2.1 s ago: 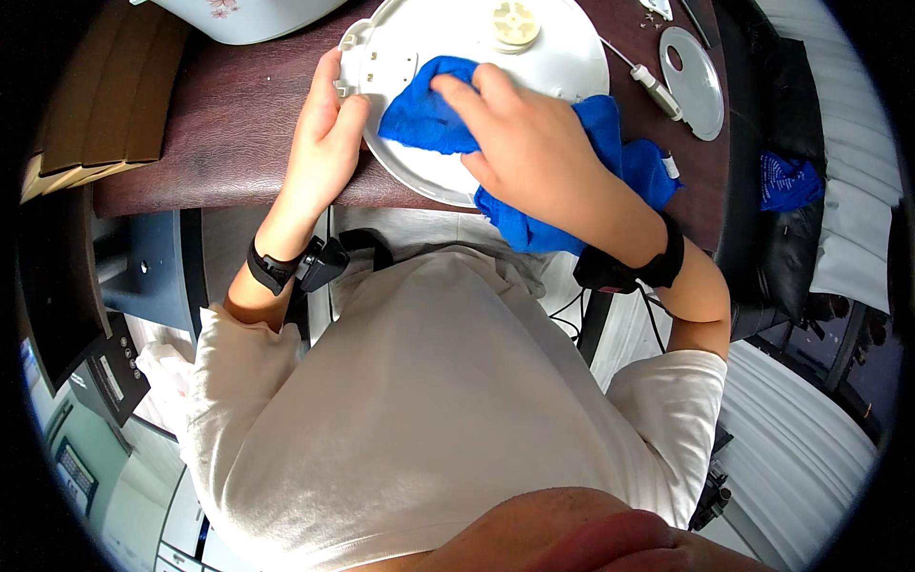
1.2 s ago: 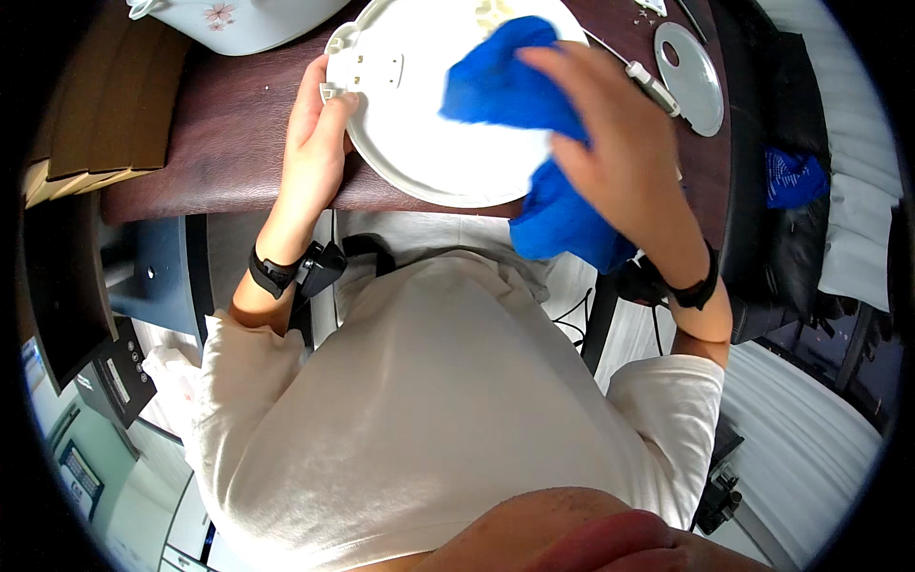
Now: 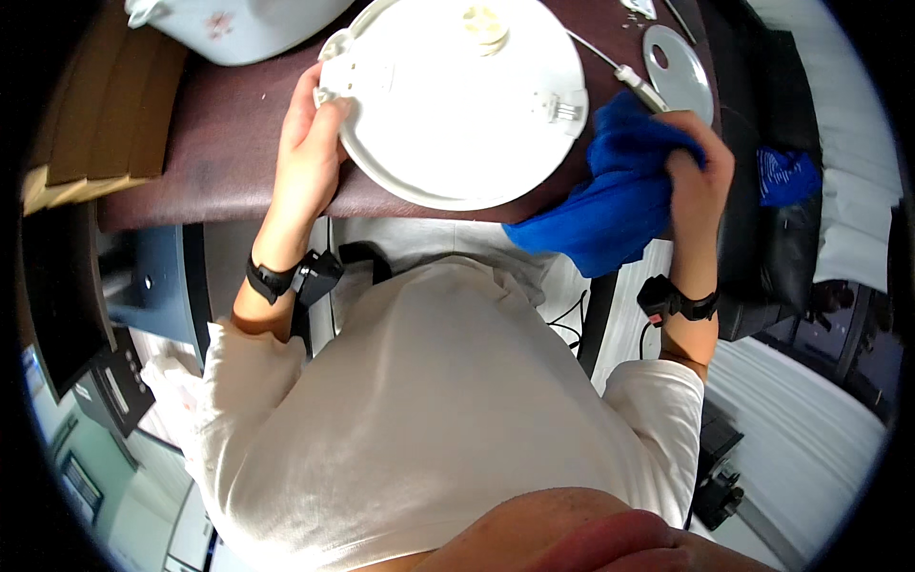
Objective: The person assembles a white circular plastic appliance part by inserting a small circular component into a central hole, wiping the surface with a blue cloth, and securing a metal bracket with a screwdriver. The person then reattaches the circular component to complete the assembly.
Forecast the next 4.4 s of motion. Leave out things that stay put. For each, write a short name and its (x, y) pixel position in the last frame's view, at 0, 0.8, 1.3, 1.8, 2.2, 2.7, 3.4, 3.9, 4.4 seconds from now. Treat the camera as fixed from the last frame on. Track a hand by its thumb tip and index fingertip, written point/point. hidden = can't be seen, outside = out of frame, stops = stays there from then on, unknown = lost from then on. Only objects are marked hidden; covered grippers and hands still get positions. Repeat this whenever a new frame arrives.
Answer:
blue cloth: (612, 193) (632, 194) stops
round white plastic lid: (460, 97) (449, 78) (479, 73) stops
screwdriver with gray and white handle: (632, 80) (632, 80) (632, 80) (632, 80) (632, 80) (632, 80) (632, 80) (635, 94) (646, 21)
small metal screw: hidden hidden hidden (611, 18) (581, 45) outside outside outside outside
left hand: (344, 97)/(345, 61) (294, 72)/(322, 54) (311, 75)/(333, 53) (361, 46)/(357, 38) (495, 45)/(495, 2) outside outside outside outside
right hand: (667, 154)/(647, 127) (651, 61)/(653, 50) (625, 22)/(629, 17) (617, 8)/(601, 22) (589, 33)/(569, 58) outside/(504, 15) (626, 40)/(625, 32) (616, 82)/(624, 76) (638, 19)/(643, 15)

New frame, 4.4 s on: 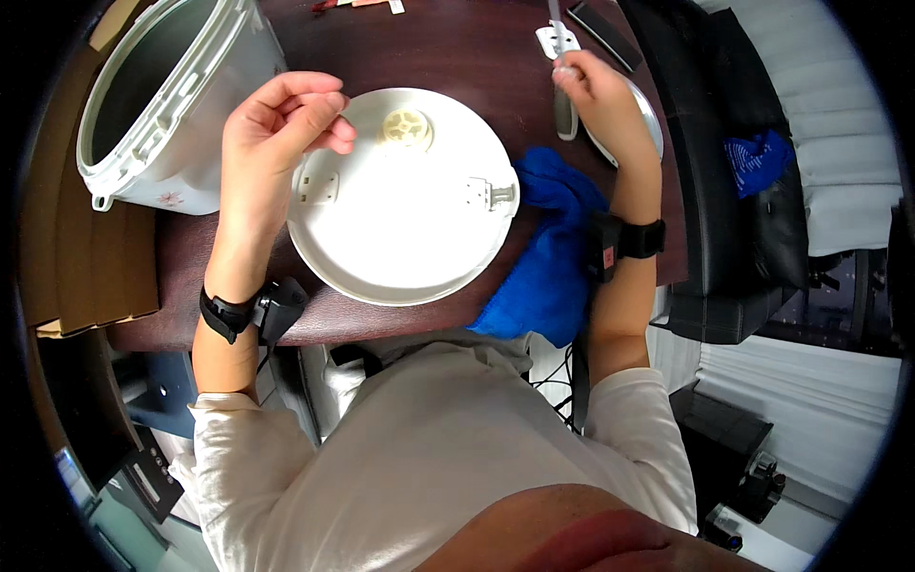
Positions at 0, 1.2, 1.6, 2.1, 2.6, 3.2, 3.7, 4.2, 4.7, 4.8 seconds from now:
screwdriver with gray and white handle: (563, 79) (439, 96) (414, 115) (425, 111) (424, 112) (538, 64) (566, 84) (614, 71) (624, 64) (630, 68)
small metal screw: (346, 97) (357, 109) (358, 115) (336, 100) (350, 104) (355, 99) hidden hidden hidden hidden
left hand: (330, 100)/(337, 88) (341, 102)/(351, 97) (346, 111)/(354, 108) (323, 101)/(332, 91) (333, 102)/(349, 95) (345, 99)/(356, 91) (422, 77)/(419, 84) (494, 75)/(494, 68) (543, 49)/(543, 47) (543, 48)/(542, 45)
right hand: (557, 77)/(563, 68) (421, 92)/(399, 77) (390, 127)/(378, 107) (411, 130)/(390, 98) (410, 134)/(392, 100) (532, 55)/(517, 38) (587, 36)/(574, 26) (594, 43)/(602, 32) (570, 37)/(580, 27) (578, 36)/(588, 28)

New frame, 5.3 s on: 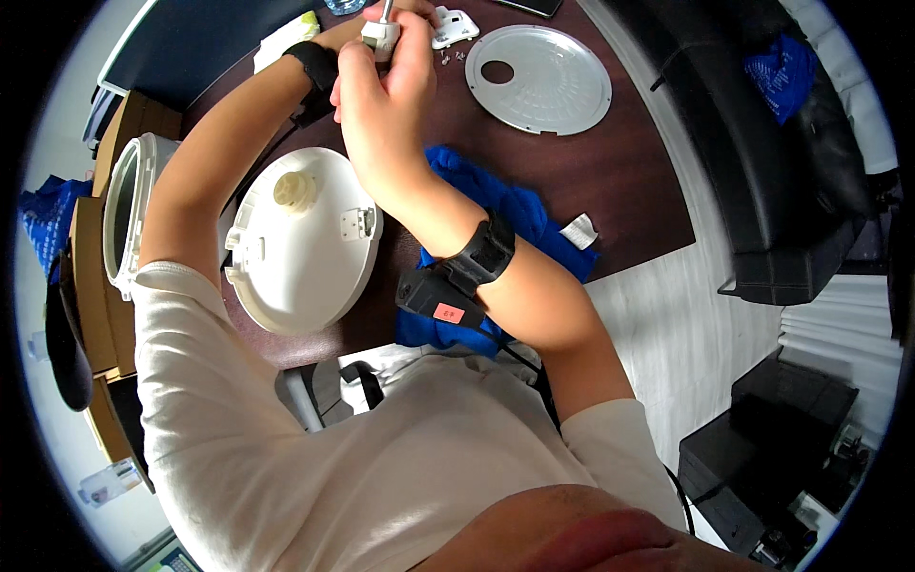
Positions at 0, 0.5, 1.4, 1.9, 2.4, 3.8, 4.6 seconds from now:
screwdriver with gray and white handle: (380, 39) (363, 44) (372, 45) (377, 42) (378, 42) (354, 61) (321, 88)
small metal screw: hidden hidden hidden hidden hidden (138, 102) (222, 165)
left hand: (427, 32)/(432, 23) (437, 28)/(439, 24) (427, 34)/(425, 32) (435, 31)/(436, 27) (442, 35)/(442, 29) (130, 100)/(147, 108) (216, 149)/(221, 173)
right hand: (342, 46)/(364, 18) (352, 47)/(366, 26) (346, 52)/(361, 25) (346, 51)/(358, 26) (345, 54)/(359, 29) (319, 69)/(328, 35) (298, 109)/(299, 80)

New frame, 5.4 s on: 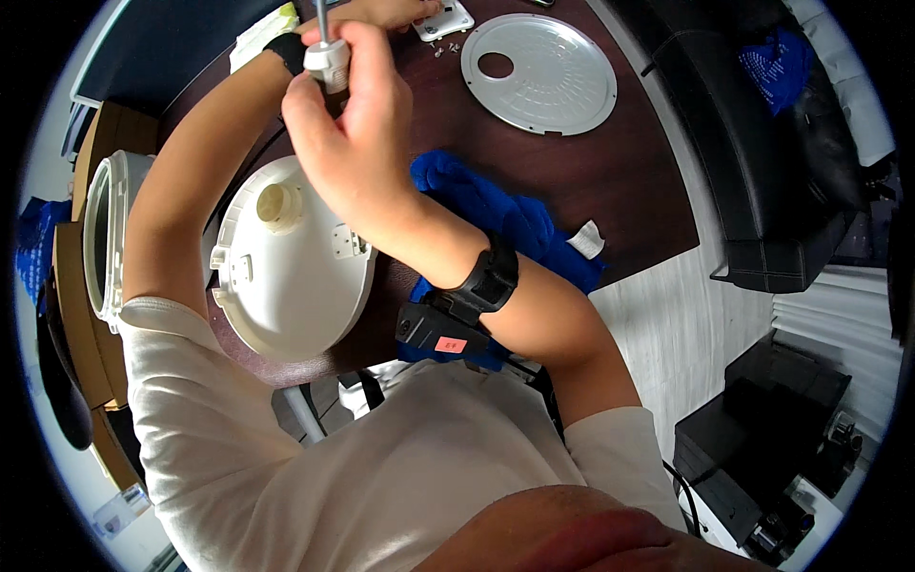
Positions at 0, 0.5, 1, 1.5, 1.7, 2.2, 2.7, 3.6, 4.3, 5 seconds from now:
screwdriver with gray and white handle: (329, 64) (331, 60) (328, 61) (380, 41) (361, 47) (302, 102) (295, 110) (294, 120) (274, 180) (293, 219)
small metal screw: hidden hidden hidden outside (301, 60) (254, 112) (258, 122) (246, 141) (153, 214) (177, 227)
left hand: (436, 7)/(431, 10) (426, 23)/(426, 18) (430, 21)/(425, 12) outside/(373, 2) (276, 54)/(297, 60) (234, 124)/(265, 116) (242, 140)/(258, 126) (237, 158)/(262, 146) (146, 226)/(157, 217) (169, 238)/(174, 230)
right hand: (297, 88)/(320, 44) (299, 78)/(316, 39) (295, 88)/(318, 42) (343, 43)/(361, 17) (309, 38)/(324, 28) (256, 127)/(266, 101) (259, 131)/(263, 117) (263, 142)/(256, 118) (273, 199)/(256, 173) (278, 208)/(281, 212)

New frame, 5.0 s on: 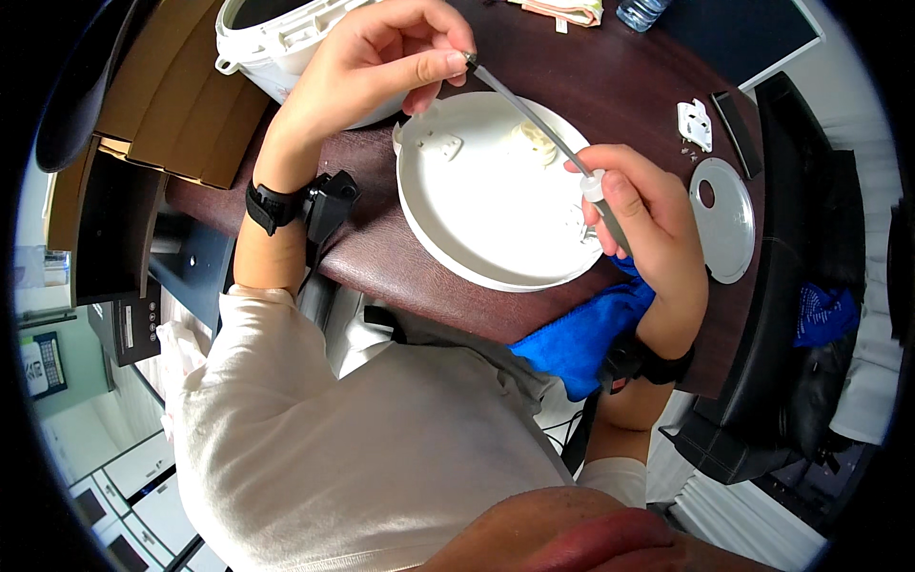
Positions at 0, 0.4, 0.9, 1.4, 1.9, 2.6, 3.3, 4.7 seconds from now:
round white plastic lid: (500, 190) (500, 190) (500, 190) (500, 190) (500, 190) (507, 189) (518, 199) (504, 207)
screwdriver with gray and white handle: (595, 187) (599, 185) (596, 185) (595, 179) (600, 176) (643, 210) (688, 318) (673, 309)
small metal screw: (470, 61) (471, 66) (469, 77) (472, 61) (479, 52) (537, 155) (578, 248) (570, 251)
left hand: (454, 60)/(456, 58) (456, 68)/(454, 63) (456, 84)/(455, 78) (449, 70)/(470, 61) (448, 81)/(460, 58) (431, 136)/(434, 101) (461, 98)/(489, 60) (451, 112)/(479, 55)
right hand: (603, 172)/(575, 166) (607, 172)/(583, 164) (602, 170)/(585, 166) (603, 168)/(582, 159) (607, 168)/(589, 156) (651, 239)/(632, 187) (695, 336)/(682, 291) (684, 319)/(671, 282)

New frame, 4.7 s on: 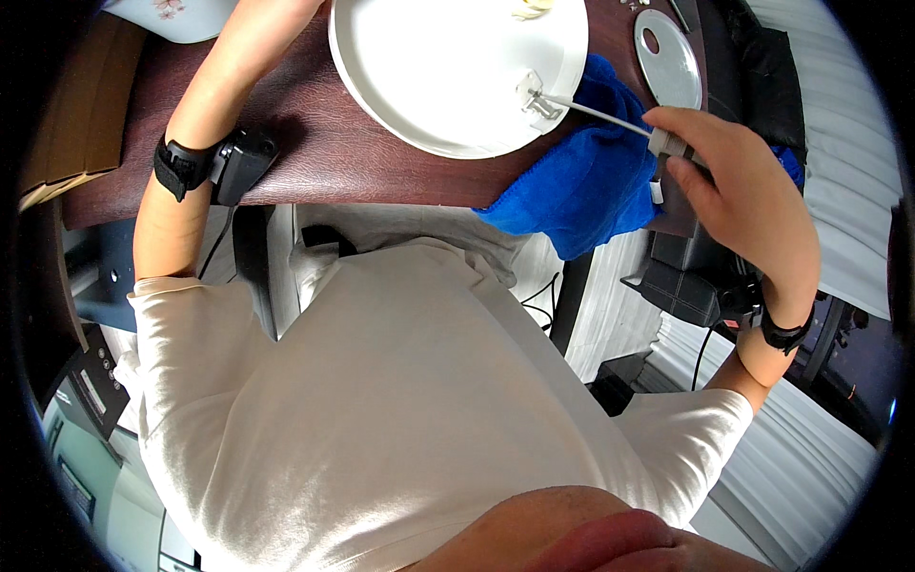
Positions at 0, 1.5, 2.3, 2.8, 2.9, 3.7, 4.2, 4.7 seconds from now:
screwdriver with gray and white handle: (665, 143) (661, 137) (662, 147) (663, 147) (667, 147) (553, 82) (536, 85) (541, 89)
right hand: (678, 152)/(657, 116) (673, 144)/(653, 115) (691, 157)/(670, 133) (698, 186)/(683, 144) (702, 183)/(687, 142) (563, 107)/(574, 86) (539, 100)/(547, 84) (550, 105)/(552, 85)

